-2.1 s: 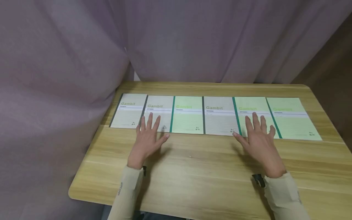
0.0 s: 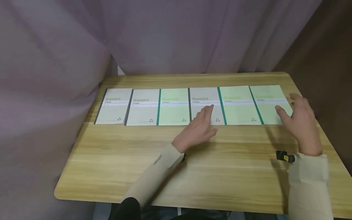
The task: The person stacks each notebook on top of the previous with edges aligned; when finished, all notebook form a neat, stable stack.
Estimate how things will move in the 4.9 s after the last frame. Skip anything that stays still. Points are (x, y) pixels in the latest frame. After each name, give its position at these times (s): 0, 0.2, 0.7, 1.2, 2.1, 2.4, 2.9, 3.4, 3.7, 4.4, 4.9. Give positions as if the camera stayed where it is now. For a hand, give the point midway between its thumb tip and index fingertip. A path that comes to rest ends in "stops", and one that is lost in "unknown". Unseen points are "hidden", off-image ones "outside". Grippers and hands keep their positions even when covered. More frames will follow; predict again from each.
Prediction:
green Gambit notebook: (271, 104) (271, 104) (271, 104) (271, 104) (271, 104) (271, 104) (271, 104) (271, 104) (276, 106) (277, 105) (281, 106)
left hand: (220, 117) (226, 114) (237, 105) (251, 104) (268, 111) (271, 112) (275, 116) (273, 119) (273, 115) (273, 113) (270, 114)
right hand: (290, 100) (297, 96) (311, 98) (317, 97) (305, 102) (302, 105) (296, 112) (296, 115) (299, 120) (303, 116) (305, 115)

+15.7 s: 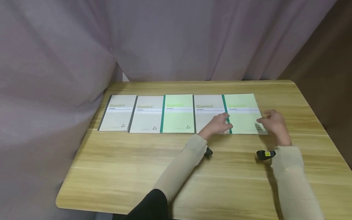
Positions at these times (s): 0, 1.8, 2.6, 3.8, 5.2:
green Gambit notebook: (244, 113) (250, 113) (249, 110) (229, 108) (199, 104)
left hand: (236, 120) (238, 120) (235, 115) (216, 113) (186, 110)
right hand: (267, 116) (274, 126) (271, 121) (253, 117) (222, 112)

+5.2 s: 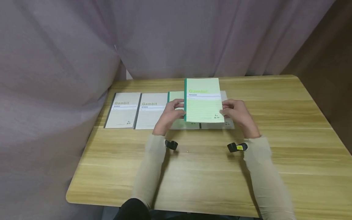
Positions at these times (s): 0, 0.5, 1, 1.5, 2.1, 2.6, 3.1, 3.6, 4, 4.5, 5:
green Gambit notebook: (203, 100) (194, 101) (188, 101) (185, 104) (183, 104) stops
left hand: (191, 107) (181, 109) (176, 109) (174, 112) (174, 113) (173, 114) (172, 114) (173, 112) (183, 108) (198, 105) (211, 115)
right hand: (227, 108) (215, 110) (210, 110) (206, 112) (204, 114) (203, 115) (202, 115) (204, 113) (211, 110) (224, 107) (233, 110)

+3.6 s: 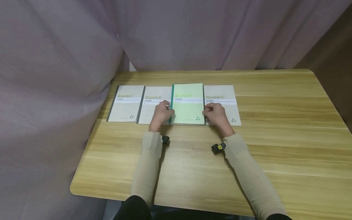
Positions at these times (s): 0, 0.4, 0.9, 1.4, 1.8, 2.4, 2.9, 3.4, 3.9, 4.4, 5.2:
grey Gambit notebook: (221, 105) (221, 105) (221, 105) (221, 105) (221, 105) (228, 103) (229, 103) (229, 102) (229, 102) (223, 101) (207, 102)
left hand: (177, 107) (187, 104) (204, 101) (217, 112) (219, 111) (218, 110) (215, 106) (216, 105) (215, 105) (211, 105) (195, 106)
right hand: (210, 110) (218, 106) (231, 104) (241, 107) (245, 107) (247, 110) (249, 109) (252, 106) (252, 102) (246, 102) (231, 103)

